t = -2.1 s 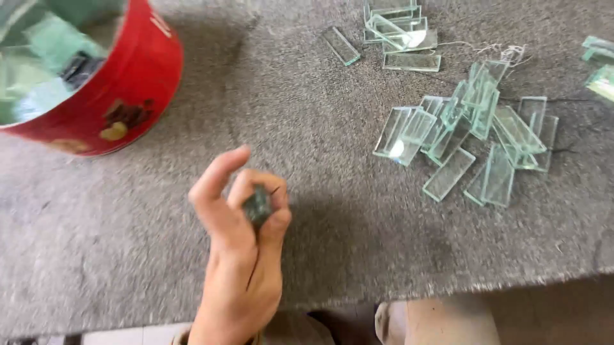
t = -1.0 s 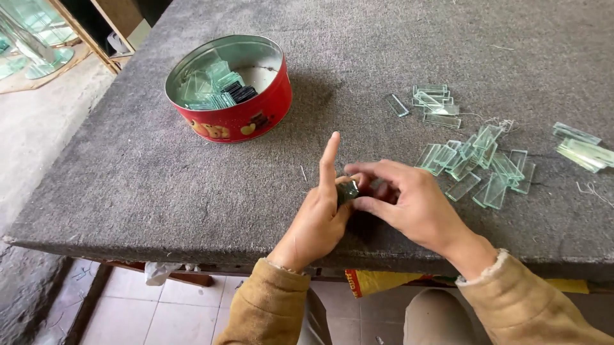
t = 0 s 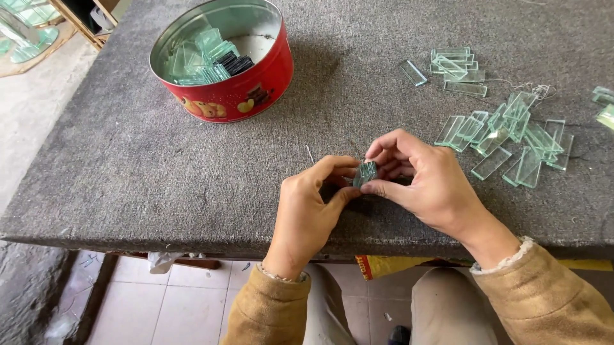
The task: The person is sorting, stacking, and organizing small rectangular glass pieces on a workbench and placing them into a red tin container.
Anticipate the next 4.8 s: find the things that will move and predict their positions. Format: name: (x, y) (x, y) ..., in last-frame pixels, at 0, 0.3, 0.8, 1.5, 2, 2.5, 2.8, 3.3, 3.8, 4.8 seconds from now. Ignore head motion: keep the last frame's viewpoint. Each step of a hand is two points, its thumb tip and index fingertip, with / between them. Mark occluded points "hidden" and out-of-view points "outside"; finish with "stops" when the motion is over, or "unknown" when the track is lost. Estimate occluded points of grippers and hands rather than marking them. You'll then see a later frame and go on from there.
stack of small glass rectangles: (366, 172) (361, 172) (361, 171) (359, 173) (361, 174) (359, 173) (341, 180) (341, 186) (334, 180) (335, 182)
small rectangular glass piece: hidden hidden hidden hidden hidden hidden (393, 174) outside hidden hidden
left hand: (363, 190)/(359, 157) (360, 186)/(357, 164) (360, 184)/(355, 166) (360, 184)/(355, 171) (359, 184)/(355, 170) (359, 185)/(353, 171) (352, 188)/(345, 172) (346, 190)/(336, 173) (342, 187)/(330, 170) (343, 189)/(331, 172)
right hand: (359, 189)/(365, 156) (360, 190)/(362, 159) (363, 190)/(360, 162) (366, 188)/(359, 164) (363, 189)/(359, 167) (364, 187)/(359, 166) (399, 186)/(403, 158) outside outside outside

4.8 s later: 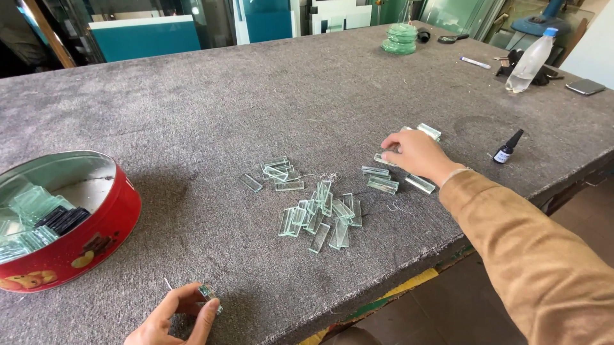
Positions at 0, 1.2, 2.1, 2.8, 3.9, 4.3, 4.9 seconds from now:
stack of small glass rectangles: (209, 296) (214, 294) (236, 283) stops
small rectangular glass piece: hidden (414, 197) (347, 287) outside outside outside outside
left hand: (218, 300)/(203, 287) (220, 295)/(207, 284) (332, 332)/(288, 261) outside/(320, 338) outside outside outside/(333, 338)
right hand: (383, 158)/(383, 151) (423, 205)/(401, 201) (353, 287)/(340, 261) outside/(333, 318) (364, 337)/outside outside outside

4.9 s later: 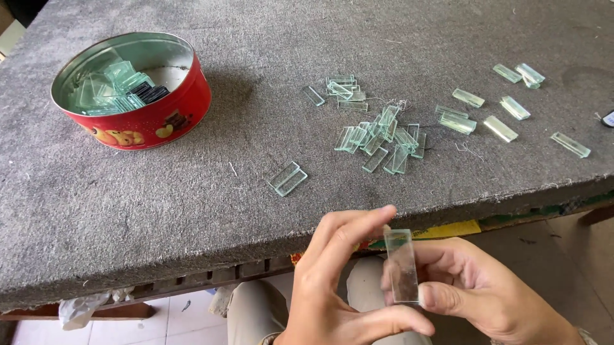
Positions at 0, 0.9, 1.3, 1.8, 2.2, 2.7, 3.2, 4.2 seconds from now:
stack of small glass rectangles: (287, 178) (287, 178) (287, 178) (287, 178) (287, 178) (287, 178) (287, 178) (305, 187)
small rectangular glass piece: (571, 145) (571, 145) (571, 145) (571, 143) (571, 141) (569, 137) (602, 142) (600, 138)
small rectangular glass piece: (402, 265) (412, 295) (403, 255) (504, 100) (490, 109) stops
left hand: (430, 324)/(392, 215) (410, 299)/(417, 263) (414, 260)/(403, 234) (258, 185)/(243, 170) (252, 193)/(240, 179) (246, 195)/(237, 184) (258, 187)/(255, 179) (288, 190)/(295, 192)
right hand: (416, 290)/(396, 297) (415, 298)/(404, 320) (407, 264)/(398, 246) (509, 105)/(508, 108) (566, 131)/(567, 127) (564, 147)/(565, 139) (590, 149)/(597, 143) (364, 154)/(335, 149)

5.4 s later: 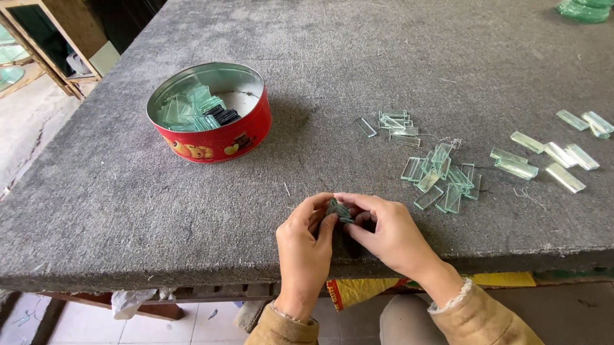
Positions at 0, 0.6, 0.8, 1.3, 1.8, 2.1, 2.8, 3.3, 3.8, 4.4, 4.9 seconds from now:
stack of small glass rectangles: (338, 211) (343, 209) (343, 207) (343, 208) (347, 207) (341, 209) (354, 210) (352, 210) (352, 209) (349, 209) (348, 215)
left hand: (331, 214)/(334, 198) (337, 215)/(335, 201) (342, 218)/(339, 201) (346, 214)/(338, 194) (348, 219)/(341, 191) (348, 219)/(337, 189) (355, 219)/(347, 198) (351, 219)/(348, 204) (353, 219)/(349, 202) (356, 216)/(347, 200) (355, 214)/(347, 203)
right hand: (348, 224)/(335, 195) (344, 225)/(334, 195) (342, 225)/(336, 197) (355, 214)/(340, 187) (360, 211)/(356, 203) (356, 232)/(350, 199) (352, 224)/(349, 209) (353, 222)/(346, 202) (355, 223)/(348, 201) (354, 223)/(348, 208) (357, 230)/(351, 213)

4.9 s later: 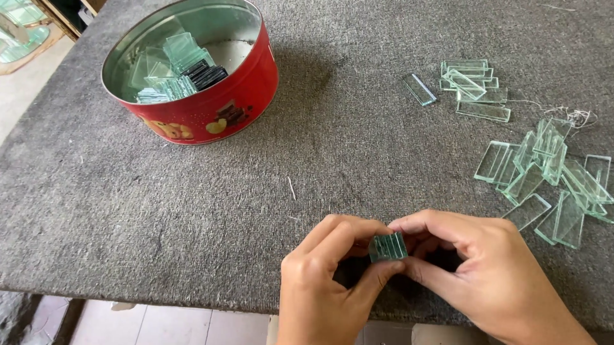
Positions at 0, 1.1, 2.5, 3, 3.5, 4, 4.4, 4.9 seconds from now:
stack of small glass rectangles: (388, 247) (385, 256) (387, 251) (370, 245) (381, 248) (382, 248) (383, 252) (385, 252)
left hand: (401, 254)/(388, 234) (394, 261)/(381, 237) (394, 259)/(388, 238) (387, 251)/(374, 225) (397, 258)/(386, 232) (397, 258)/(385, 233) (396, 261)/(384, 239) (397, 262)/(386, 241)
right hand: (401, 263)/(392, 235) (402, 269)/(394, 243) (403, 272)/(395, 238) (415, 228)/(416, 198) (396, 266)/(390, 236) (390, 268)/(383, 242) (393, 274)/(385, 242) (397, 274)/(387, 245)

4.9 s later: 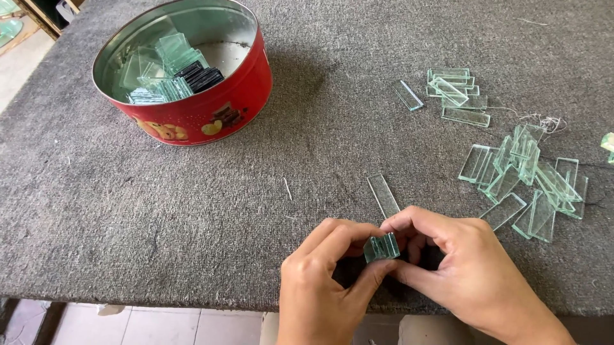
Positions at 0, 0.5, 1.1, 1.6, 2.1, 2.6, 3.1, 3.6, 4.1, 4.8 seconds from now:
stack of small glass rectangles: (381, 247) (383, 253) (376, 265) (335, 245) (337, 243) (339, 240) (361, 246) (363, 248) (387, 249) (406, 238)
pair of glass rectangles: hidden hidden (416, 277) outside outside outside outside stops
small bunch of glass strips: hidden hidden hidden hidden hidden hidden hidden hidden (528, 159) (596, 150)
left hand: (393, 256)/(383, 236) (394, 260)/(383, 238) (382, 261)/(378, 252) (344, 244)/(343, 238) unknown
right hand: (391, 268)/(381, 241) (390, 271)/(384, 247) (414, 259)/(412, 251) (566, 308)/(577, 279) outside outside outside (536, 169)/(512, 153) (541, 163)/(515, 145) (599, 156)/(592, 146)

